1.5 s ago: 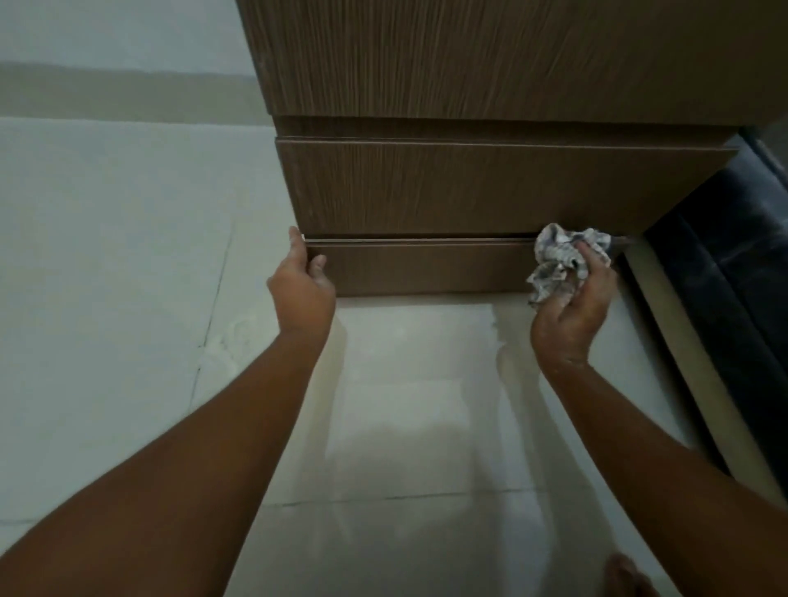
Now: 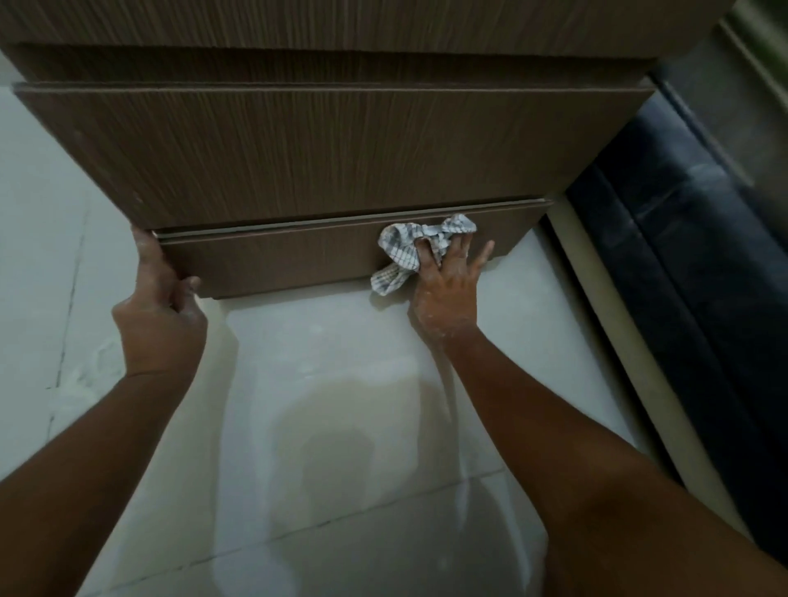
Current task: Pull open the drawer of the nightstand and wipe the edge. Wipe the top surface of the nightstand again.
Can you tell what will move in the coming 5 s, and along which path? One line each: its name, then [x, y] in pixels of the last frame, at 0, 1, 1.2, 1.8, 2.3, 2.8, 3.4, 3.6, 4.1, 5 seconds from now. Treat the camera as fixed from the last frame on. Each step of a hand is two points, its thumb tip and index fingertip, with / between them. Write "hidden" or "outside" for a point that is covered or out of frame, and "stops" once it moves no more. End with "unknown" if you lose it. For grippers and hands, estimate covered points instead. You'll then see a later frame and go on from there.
white checkered cloth: [412, 249] [495, 279] [404, 295] [346, 270] [321, 260] [299, 226] [317, 222] [321, 224] outside outside
left hand: [186, 280]/[141, 211] [201, 315]/[191, 299] [250, 331]/[246, 319] [332, 279]/[321, 246] [286, 244]/[312, 251] [281, 232]/[296, 208] [320, 216]/[315, 221] [318, 227]/[316, 219] outside unknown
right hand: [424, 278]/[421, 230] [490, 286]/[502, 260] [421, 305]/[412, 265] [363, 211]/[354, 249] [351, 253]/[336, 233] [327, 253]/[324, 255] [334, 220]/[329, 198] [347, 221]/[345, 205] unknown

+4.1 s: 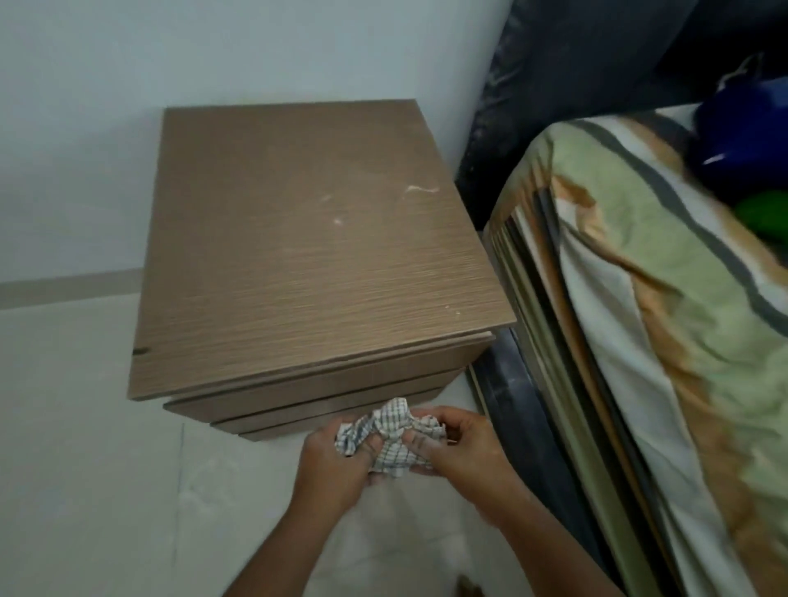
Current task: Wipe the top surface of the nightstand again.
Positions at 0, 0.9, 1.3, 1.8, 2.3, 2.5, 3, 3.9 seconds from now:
white checkered cloth: [392, 437] [417, 114] [389, 118] [407, 180] [452, 275] [463, 311] [491, 286] [460, 285]
left hand: [382, 436]/[374, 428] [429, 283]/[421, 278] [428, 282]/[419, 264] [421, 282]/[414, 278] [418, 280]/[410, 286] [418, 278]/[411, 288] [437, 294]/[431, 272] [433, 276]/[441, 235]
right hand: [406, 437]/[406, 422] [432, 100]/[446, 90] [377, 133]/[396, 126] [409, 198]/[414, 185] [459, 304]/[444, 274] [481, 349]/[455, 307] [477, 305]/[510, 243] [469, 274]/[471, 240]

